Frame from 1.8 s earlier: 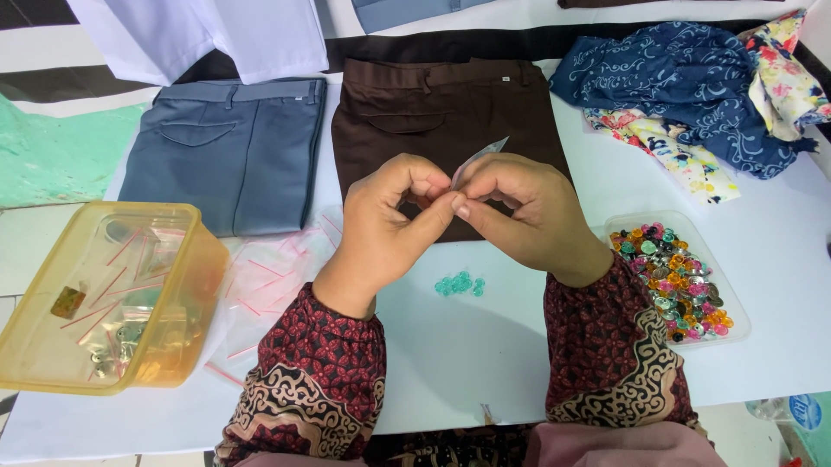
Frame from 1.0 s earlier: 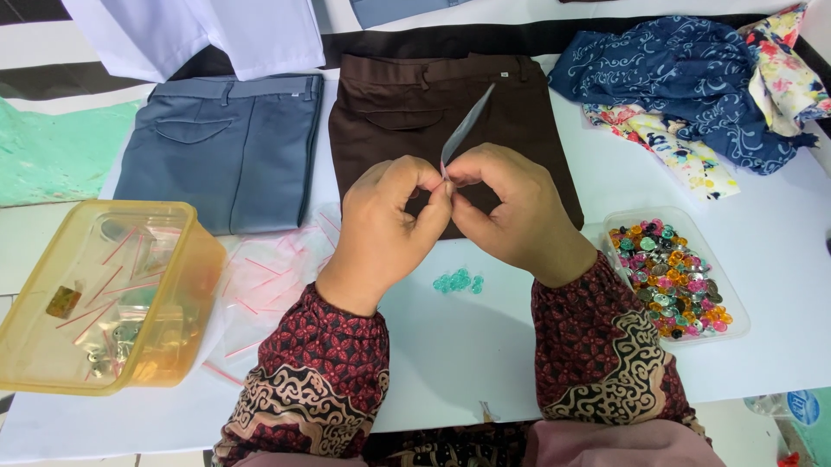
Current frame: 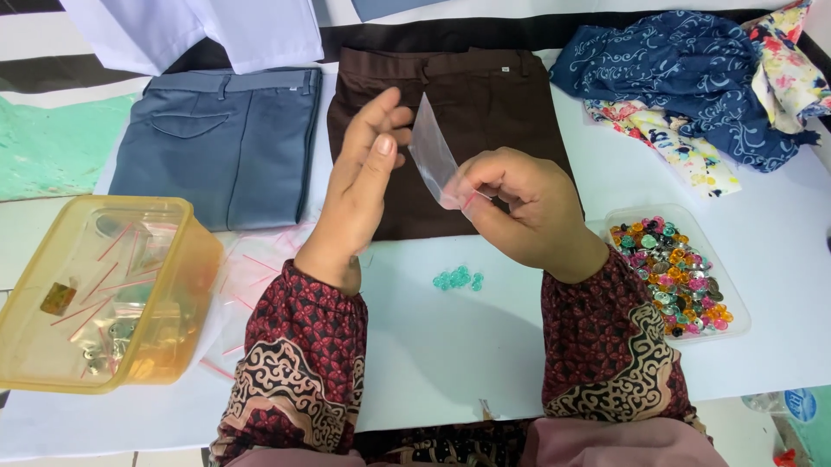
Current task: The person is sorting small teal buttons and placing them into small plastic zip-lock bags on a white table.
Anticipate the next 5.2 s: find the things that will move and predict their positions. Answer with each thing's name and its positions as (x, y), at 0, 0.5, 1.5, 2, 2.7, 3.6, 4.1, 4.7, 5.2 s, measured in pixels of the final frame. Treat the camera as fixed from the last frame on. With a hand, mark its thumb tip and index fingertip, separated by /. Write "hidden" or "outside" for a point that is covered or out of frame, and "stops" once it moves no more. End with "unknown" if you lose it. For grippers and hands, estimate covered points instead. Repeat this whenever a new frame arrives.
small clear zip-lock bag: (438, 158) (435, 158) (445, 161) (445, 171) (447, 179) (469, 182) (461, 191) (438, 188) (427, 257)
left hand: (387, 138)/(395, 99) (405, 150)/(397, 146) (475, 192)/(458, 136) (471, 173)/(467, 143) (471, 189)/(463, 151) (459, 191)/(474, 159) (465, 186)/(470, 160) (451, 208)/(441, 160) (440, 277)/(429, 234)
right hand: (462, 194)/(458, 198) (475, 172)/(475, 173) (479, 168)/(478, 171) (465, 177)/(473, 191) (469, 172)/(468, 176) (461, 199)/(467, 189) (466, 187)/(480, 198) (474, 179)/(464, 171) (468, 262)/(462, 259)

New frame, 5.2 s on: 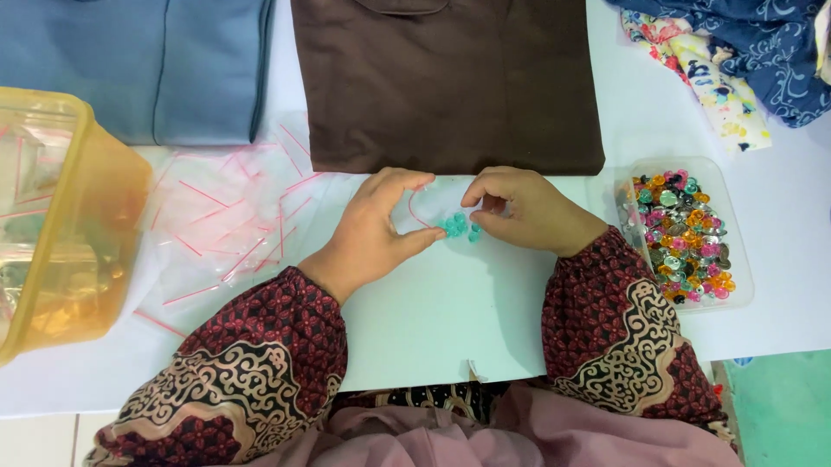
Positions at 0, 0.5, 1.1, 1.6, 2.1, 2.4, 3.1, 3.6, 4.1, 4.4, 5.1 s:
small clear zip-lock bag: (427, 206) (424, 212) (430, 224) (394, 182) (409, 196) (424, 218) (383, 177) (409, 200) (424, 226) (400, 193) (388, 182)
bunch of small teal buttons: (458, 227) (458, 227) (458, 227) (458, 227) (458, 227) (458, 227) (458, 227) (458, 227) (421, 231) (398, 209) (390, 197)
left hand: (440, 232)/(432, 178) (435, 235)/(431, 182) (446, 252)/(448, 198) (418, 210)/(395, 150) (433, 223)/(415, 165) (442, 243)/(436, 186) (412, 208)/(383, 142) (434, 229)/(415, 168) (442, 252)/(442, 195) (427, 222)/(409, 158) (414, 210)/(392, 152)
right hand: (475, 215)/(468, 211) (475, 235)/(482, 230) (449, 228)/(447, 220) (466, 228)/(448, 218) (464, 229)/(451, 225) (469, 208)/(465, 207) (452, 237)/(434, 219) (459, 239)/(443, 231) (472, 223)/(454, 233) (464, 209)/(458, 210) (452, 237)/(420, 221)

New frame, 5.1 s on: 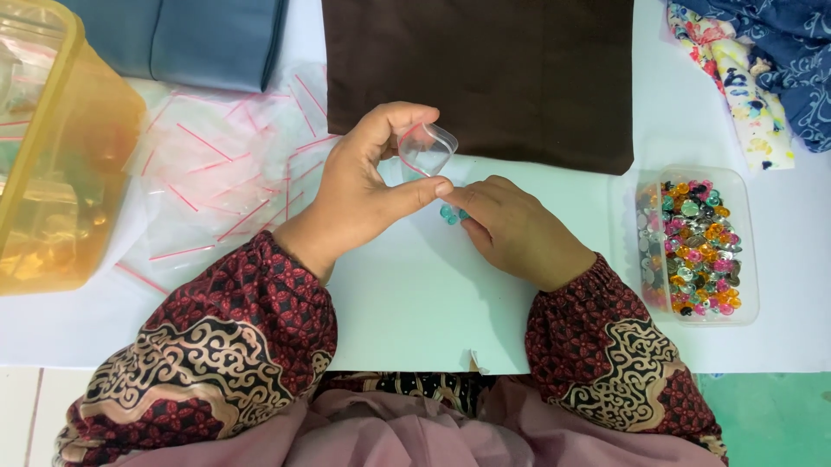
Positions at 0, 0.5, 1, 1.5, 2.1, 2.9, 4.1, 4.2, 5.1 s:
small clear zip-lock bag: (423, 150) (445, 197) (438, 181) (416, 147) (449, 205) (431, 155) (436, 150) (439, 151) (442, 158)
bunch of small teal buttons: (412, 169) (431, 206) (416, 187) (401, 168) (433, 211) (437, 185) (433, 190) (436, 190) (429, 194)
left hand: (447, 185)/(433, 117) (462, 223)/(468, 163) (462, 219)/(454, 141) (438, 179)/(423, 115) (469, 232)/(470, 171) (430, 158)/(410, 106) (429, 191)/(422, 165) (425, 194)/(424, 166) (422, 196)/(426, 167)
right hand: (473, 219)/(442, 198) (494, 206)/(494, 204) (465, 204)/(465, 194) (444, 218)/(441, 213) (488, 216)/(490, 189) (456, 176)/(454, 177) (436, 198)/(453, 174) (439, 196)/(455, 173) (448, 187)/(456, 162)

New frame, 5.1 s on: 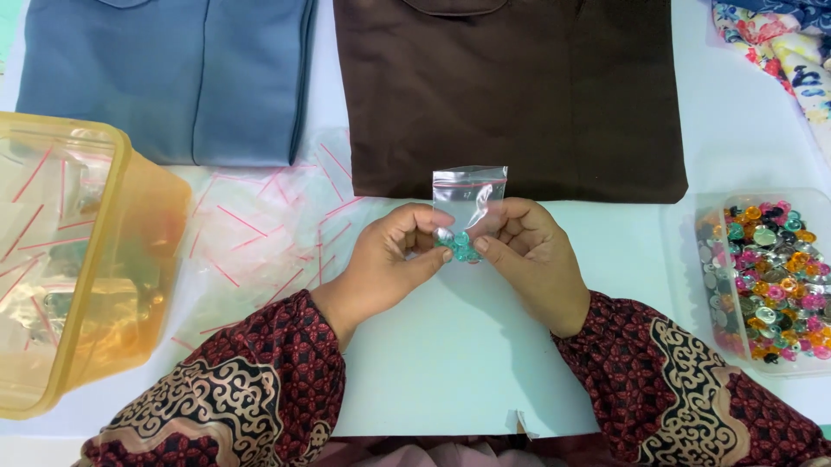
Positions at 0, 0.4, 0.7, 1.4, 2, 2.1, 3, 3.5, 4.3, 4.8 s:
small clear zip-lock bag: (467, 213) (467, 225) (469, 233) (464, 245) (458, 245) (458, 247) (457, 251) stops
bunch of small teal buttons: (458, 246) (459, 259) (459, 269) (458, 268) (455, 263) (456, 265) (456, 272) (458, 273) stops
left hand: (449, 252)/(451, 223) (446, 247)/(452, 231) (452, 254)/(454, 239) (448, 246)/(459, 240) (430, 238)/(449, 232) (435, 239)/(450, 232) (444, 248)/(448, 235) (441, 240)/(447, 228) (439, 242)/(445, 233) (438, 234)/(444, 234)
right hand: (476, 243)/(482, 216) (479, 243)/(485, 223) (462, 259)/(472, 236) (462, 254)/(467, 243) (471, 242)/(468, 238) (472, 243)/(469, 239) (470, 248)/(465, 239) (477, 244)/(471, 239) (481, 244)/(478, 233) (492, 233)/(488, 229)

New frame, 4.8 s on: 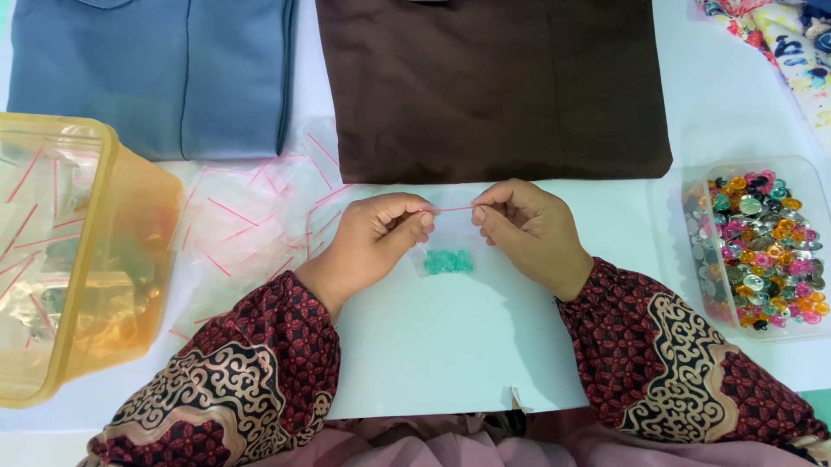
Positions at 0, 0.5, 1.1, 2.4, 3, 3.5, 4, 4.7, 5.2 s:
small clear zip-lock bag: (449, 236) (446, 241) (441, 231) (428, 243) (429, 244) (429, 246) (430, 242) (435, 245) (436, 250)
bunch of small teal buttons: (447, 261) (441, 264) (436, 258) (429, 272) (429, 272) (428, 275) (434, 270) (442, 273) (443, 278)
left hand: (427, 217)/(432, 217) (425, 212)/(430, 225) (414, 205)/(415, 170) (405, 258)/(412, 261) (399, 253)/(408, 260) (390, 260)/(403, 266) (384, 267)/(404, 269) (392, 276)/(416, 271) (397, 281)/(420, 278)
right hand: (480, 214)/(476, 210) (478, 216)/(475, 220) (479, 215)/(473, 190) (460, 287)/(458, 265) (452, 301)/(448, 264) (465, 289)/(470, 259) (455, 313)/(431, 237) (446, 311)/(428, 223) (440, 311)/(421, 224)

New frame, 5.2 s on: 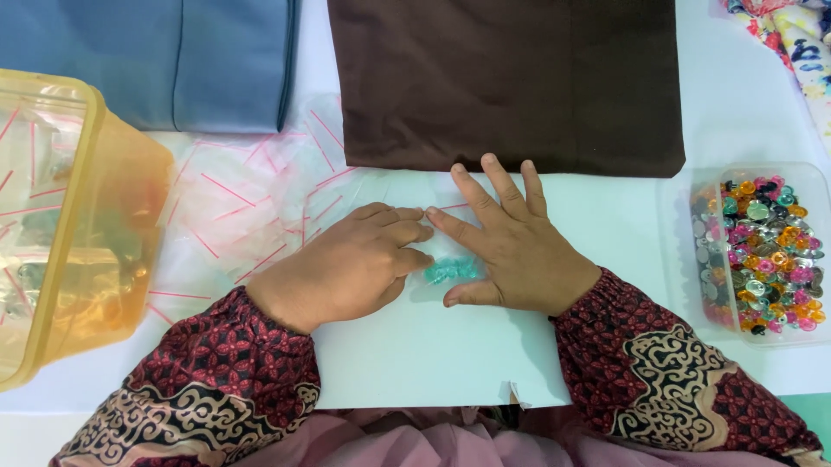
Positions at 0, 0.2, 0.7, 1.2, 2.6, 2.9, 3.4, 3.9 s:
small clear zip-lock bag: (444, 241) (444, 240) (445, 240) (442, 233) (447, 246) (449, 242) (367, 260) outside
bunch of small teal buttons: (451, 270) (451, 270) (450, 271) (444, 263) (446, 262) (440, 262) (368, 282) outside
left hand: (402, 271)/(427, 269) (401, 271)/(426, 268) (403, 269)/(427, 265) (420, 257)/(421, 254) (430, 240)/(428, 236) (429, 233)/(429, 231) (325, 256)/(331, 252) outside
right hand: (446, 304)/(430, 213) (450, 300)/(437, 212) (467, 292)/(462, 212) (464, 267)/(458, 246) (473, 233)/(469, 217) (480, 223)/(478, 218) (407, 226)/(407, 219) outside

